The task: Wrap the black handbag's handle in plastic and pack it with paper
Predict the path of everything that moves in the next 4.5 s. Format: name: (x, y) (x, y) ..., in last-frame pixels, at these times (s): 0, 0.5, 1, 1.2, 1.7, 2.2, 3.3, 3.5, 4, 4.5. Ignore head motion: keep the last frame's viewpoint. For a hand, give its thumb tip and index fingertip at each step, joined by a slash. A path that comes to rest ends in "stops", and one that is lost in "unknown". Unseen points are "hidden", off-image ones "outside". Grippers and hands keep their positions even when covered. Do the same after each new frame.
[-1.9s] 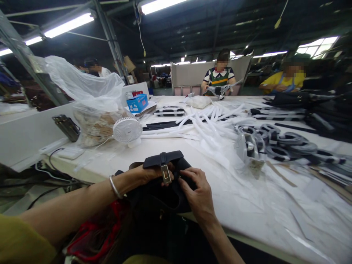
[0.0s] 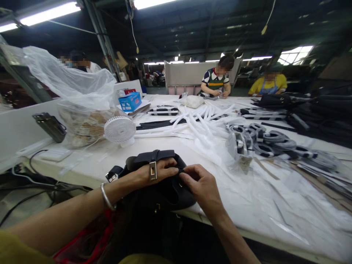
black handbag with strap: (159, 183) (158, 183) (161, 179) (161, 179) (159, 181) (156, 183) (155, 186) (153, 188) (156, 189) (157, 189)
right hand: (181, 173)/(184, 174) (182, 170)/(185, 177) (198, 170)/(200, 178) (190, 170)/(192, 173) (188, 176)/(192, 182) (183, 181)/(186, 182) (178, 186)/(179, 179) (179, 187)/(178, 183) (183, 194)/(180, 201) (182, 192)/(182, 192)

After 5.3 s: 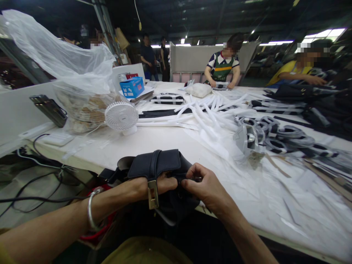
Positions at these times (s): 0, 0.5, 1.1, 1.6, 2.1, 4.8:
black handbag with strap: (159, 183) (160, 183) (162, 171) (158, 173) (137, 173) hidden
right hand: (185, 182)/(190, 180) (184, 182)/(188, 178) (181, 172)/(181, 157) (199, 148)/(192, 148) (150, 174)/(138, 164) unknown

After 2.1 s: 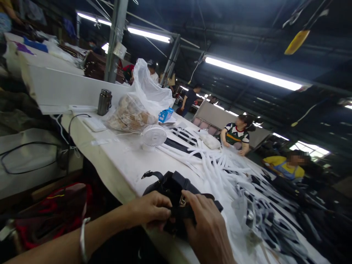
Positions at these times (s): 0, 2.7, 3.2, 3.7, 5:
black handbag with strap: (179, 199) hidden hidden (183, 210) (174, 210)
translucent plastic sleeve: hidden hidden (225, 203) (218, 177) (175, 239)
left hand: (177, 213)/(174, 221) (214, 209)/(222, 207) (222, 195)/(221, 196) (239, 165)/(236, 166) (176, 242)/(169, 241)

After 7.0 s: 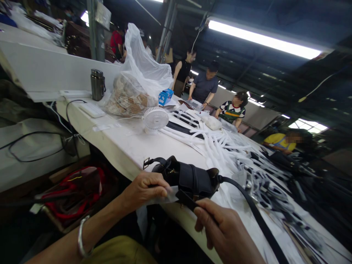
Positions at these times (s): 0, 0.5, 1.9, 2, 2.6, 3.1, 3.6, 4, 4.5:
translucent plastic sleeve: (167, 195) (165, 197) (174, 200) (176, 203) (184, 205) (191, 204) (189, 206) (177, 212) (192, 197)
left hand: (169, 192)/(170, 193) (167, 194)/(166, 196) (173, 199)/(173, 201) (175, 202)/(175, 205) (186, 207)/(185, 209) (192, 206)/(190, 205) (193, 203)/(191, 200) (194, 201)/(185, 210) (189, 193)/(182, 200)

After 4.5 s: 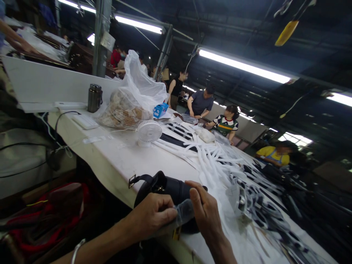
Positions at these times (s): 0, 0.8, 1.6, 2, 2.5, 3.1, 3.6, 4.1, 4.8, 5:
black handbag with strap: (171, 199) (174, 203) (169, 207) stops
translucent plastic sleeve: (180, 215) (183, 193) (166, 217) stops
left hand: (177, 211)/(171, 219) (189, 190)/(184, 194) (181, 201)/(180, 205) stops
right hand: (194, 190)/(187, 184) (200, 180)/(192, 178) (187, 189)/(182, 186) stops

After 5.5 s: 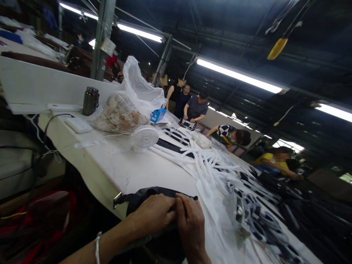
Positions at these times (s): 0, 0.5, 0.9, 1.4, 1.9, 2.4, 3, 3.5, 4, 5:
translucent plastic sleeve: (157, 233) (176, 221) (178, 220) (184, 223) (186, 223) (186, 222) (188, 220) (175, 239) (179, 229) (155, 241)
left hand: (174, 212)/(174, 217) (174, 213)/(173, 217) (175, 216)/(174, 221) (180, 219)/(179, 224) (183, 219)/(183, 224) (186, 218)/(183, 223) (191, 220)/(184, 225) (191, 221)/(184, 238) (175, 238)/(170, 243) (175, 229)/(181, 230)
right hand: (180, 202)/(176, 197) (191, 211)/(189, 207) (198, 213)/(195, 207) (206, 213)/(204, 210) (201, 214)/(201, 218) (205, 212)/(203, 224) (208, 211)/(209, 214) (188, 199)/(183, 198) (189, 196)/(185, 201) (177, 191)/(171, 192)

